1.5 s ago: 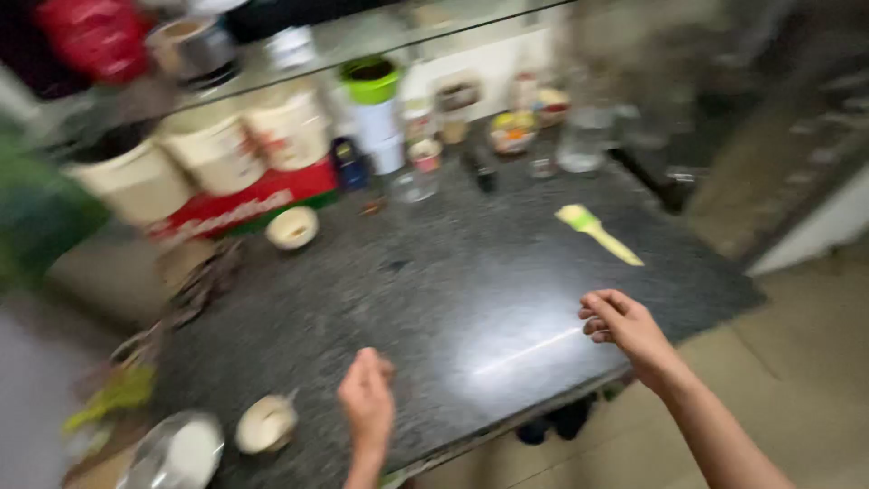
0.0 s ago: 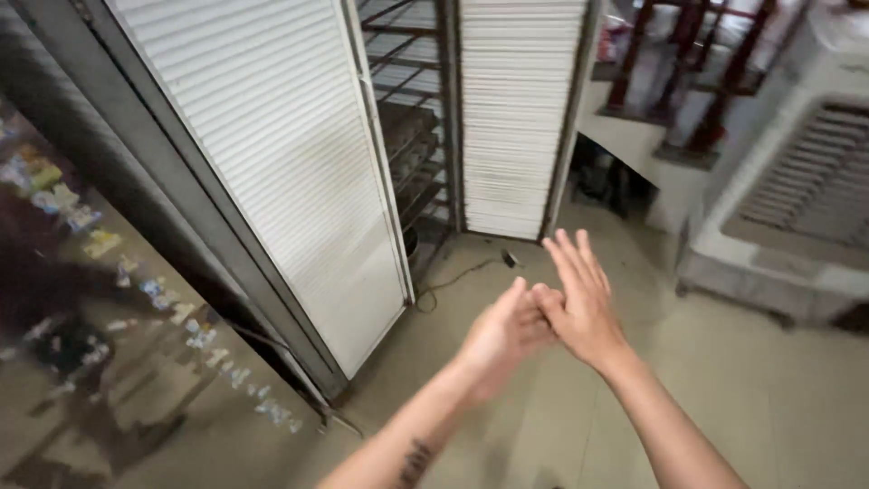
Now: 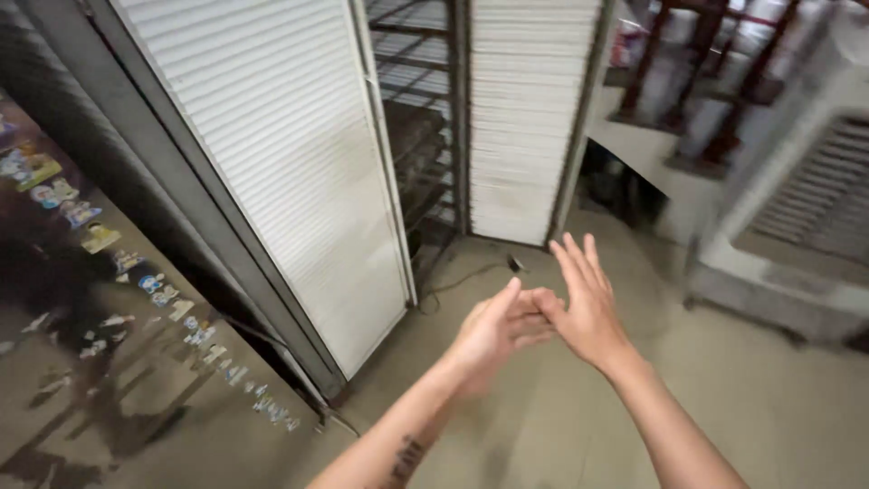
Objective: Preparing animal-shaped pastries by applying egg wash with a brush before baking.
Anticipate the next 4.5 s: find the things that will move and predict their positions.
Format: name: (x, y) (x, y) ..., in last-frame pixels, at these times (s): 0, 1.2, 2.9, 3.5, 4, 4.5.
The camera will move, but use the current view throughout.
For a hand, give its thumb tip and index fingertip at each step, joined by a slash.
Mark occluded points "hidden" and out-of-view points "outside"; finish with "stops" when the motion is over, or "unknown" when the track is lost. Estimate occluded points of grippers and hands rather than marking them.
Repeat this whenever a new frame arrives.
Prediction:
white ribbed cabinet door: (278, 177) (250, 160) (119, 186) stops
left hand: (511, 282)/(548, 295) (357, 155)/(344, 156) (199, 302)/(174, 303) (317, 147)/(302, 134) (314, 131)/(305, 132) (253, 67)/(250, 77)
right hand: (536, 293)/(548, 246) (491, 147)/(490, 152) (356, 154)/(346, 159) (389, 114)/(378, 118) (400, 100)/(391, 106) (390, 110)/(380, 118)

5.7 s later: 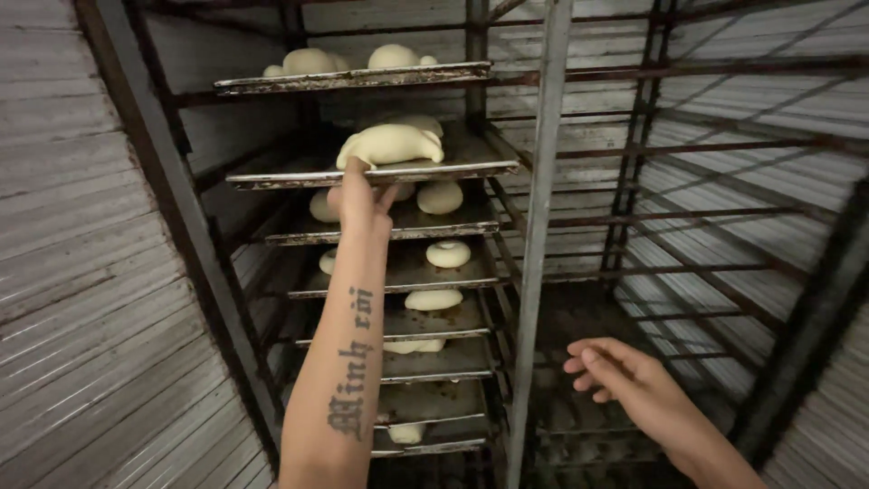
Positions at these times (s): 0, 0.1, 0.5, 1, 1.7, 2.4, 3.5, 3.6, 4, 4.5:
baking tray with crab-shaped pastries: (380, 152) (375, 158) (365, 184) (226, 426) outside outside outside outside (23, 481) (74, 462)
left hand: (359, 166)/(366, 162) (353, 171)/(360, 168) (325, 204)/(338, 204) outside unknown
right hand: (593, 353)/(572, 355) (594, 353)/(571, 355) (600, 382)/(574, 386) (550, 433)/(517, 436) outside outside outside outside outside outside

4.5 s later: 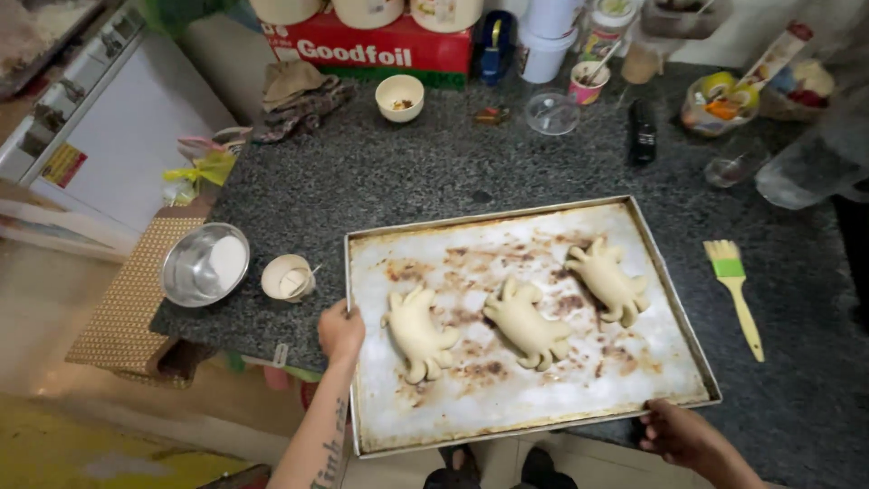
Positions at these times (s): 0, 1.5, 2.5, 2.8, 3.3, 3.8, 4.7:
baking tray with crab-shaped pastries: (523, 319) (506, 340) stops
small razor blade: (281, 355) (336, 385) (429, 364) hidden hidden hidden hidden
left hand: (353, 311)/(351, 303) (328, 393)/(330, 392) (424, 377)/(424, 376) (403, 379)/(404, 381) (391, 351)/(386, 357) (393, 345)/(392, 347) (394, 413)/(390, 413)
right hand: (653, 397)/(645, 419) (529, 343)/(527, 363) (436, 368)/(448, 374) (444, 363)/(449, 365) (478, 337)/(480, 347) (502, 335)/(501, 343) (521, 350)/(516, 358)

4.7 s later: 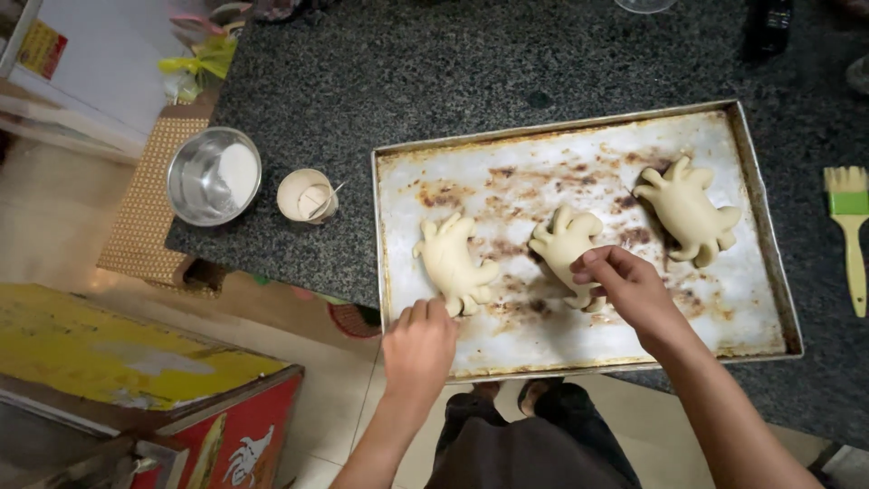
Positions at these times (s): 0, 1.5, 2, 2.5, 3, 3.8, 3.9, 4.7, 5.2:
small razor blade: hidden hidden (759, 214) hidden hidden (625, 281) (499, 303) (216, 339) (216, 339)
left hand: (442, 316)/(437, 316) (573, 295)/(568, 294) (643, 240)/(634, 243) (659, 205)/(656, 204) (674, 243)/(668, 242) (540, 301)/(533, 299) (455, 316)/(451, 312) (285, 311)/(289, 300) (224, 441)/(251, 429)
right hand: (588, 259)/(579, 268) (689, 273)/(675, 278) (714, 279)/(698, 286) (761, 297)/(743, 303) (760, 297)/(741, 299) (713, 267)/(689, 275) (689, 256)/(664, 268) (609, 270)/(593, 282) (527, 250)/(515, 265)

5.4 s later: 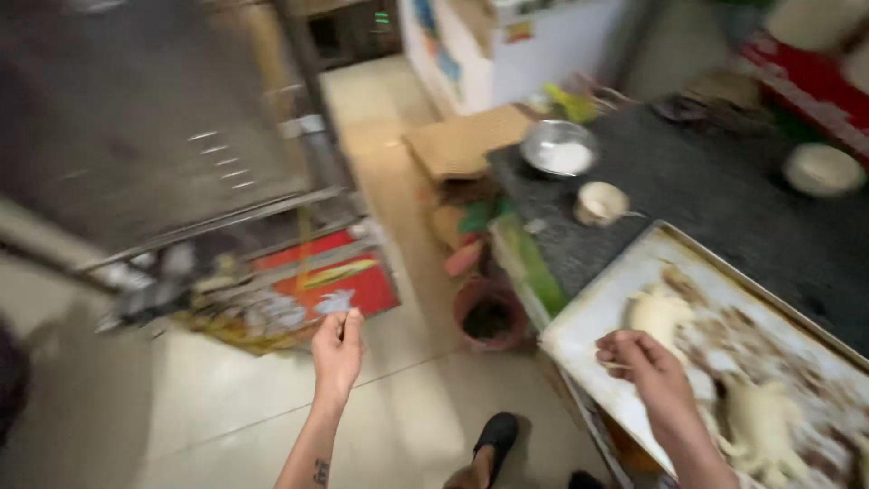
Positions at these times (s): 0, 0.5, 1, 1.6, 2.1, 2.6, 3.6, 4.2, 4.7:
white cup of egg wash: hidden hidden (174, 58) (174, 58) (174, 58) (174, 58) (81, 112) outside outside
left hand: (351, 319)/(359, 331) (75, 422)/(87, 392) outside outside outside outside (63, 83)/(90, 91) (58, 337)/(80, 339) outside
right hand: (621, 343)/(605, 349) (154, 396)/(153, 404) outside outside (153, 109)/(165, 112) (235, 127)/(240, 135) (104, 129)/(136, 141) (11, 414)/(20, 423) outside

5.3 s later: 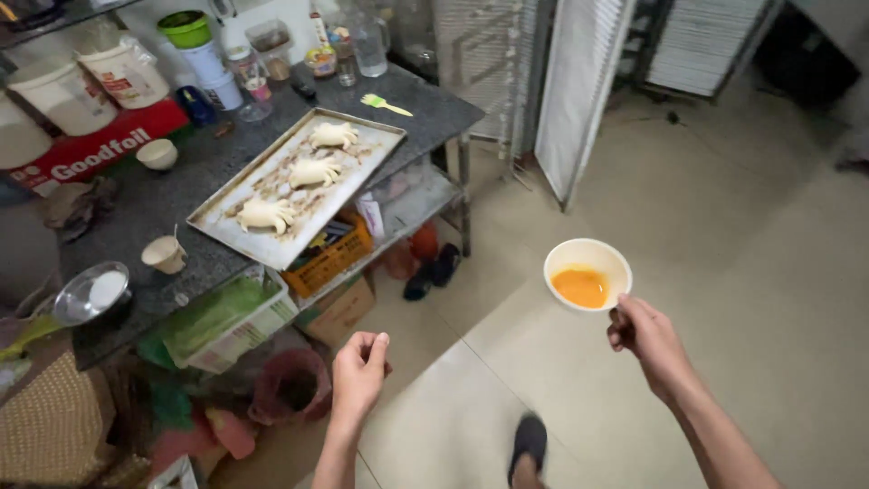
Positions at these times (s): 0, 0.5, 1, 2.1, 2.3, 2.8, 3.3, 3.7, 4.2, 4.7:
white cup of egg wash: (587, 274) (504, 119) (474, 73) (490, 70) (491, 69) (489, 69) (485, 69) (454, 79) (343, 125) (268, 165)
yellow and green pastry brush: (386, 105) (386, 105) (386, 105) (414, 104) (428, 120) (433, 124) (436, 117) (384, 135) (247, 117) (218, 138)
left hand: (381, 339)/(384, 351) (347, 192)/(344, 183) (386, 126)/(387, 117) (416, 102)/(417, 114) (424, 126)/(425, 129) (438, 129)/(439, 134) (435, 125)/(436, 119) (387, 130)/(392, 133) (262, 108)/(262, 106) (225, 134)/(232, 138)
right hand: (625, 297)/(620, 322) (533, 149)/(532, 165) (509, 112)/(508, 126) (525, 111)/(521, 121) (523, 109)/(521, 120) (519, 108)/(519, 117) (514, 104)/(514, 114) (483, 108)/(483, 120) (375, 149)/(380, 160) (305, 189)/(314, 201)

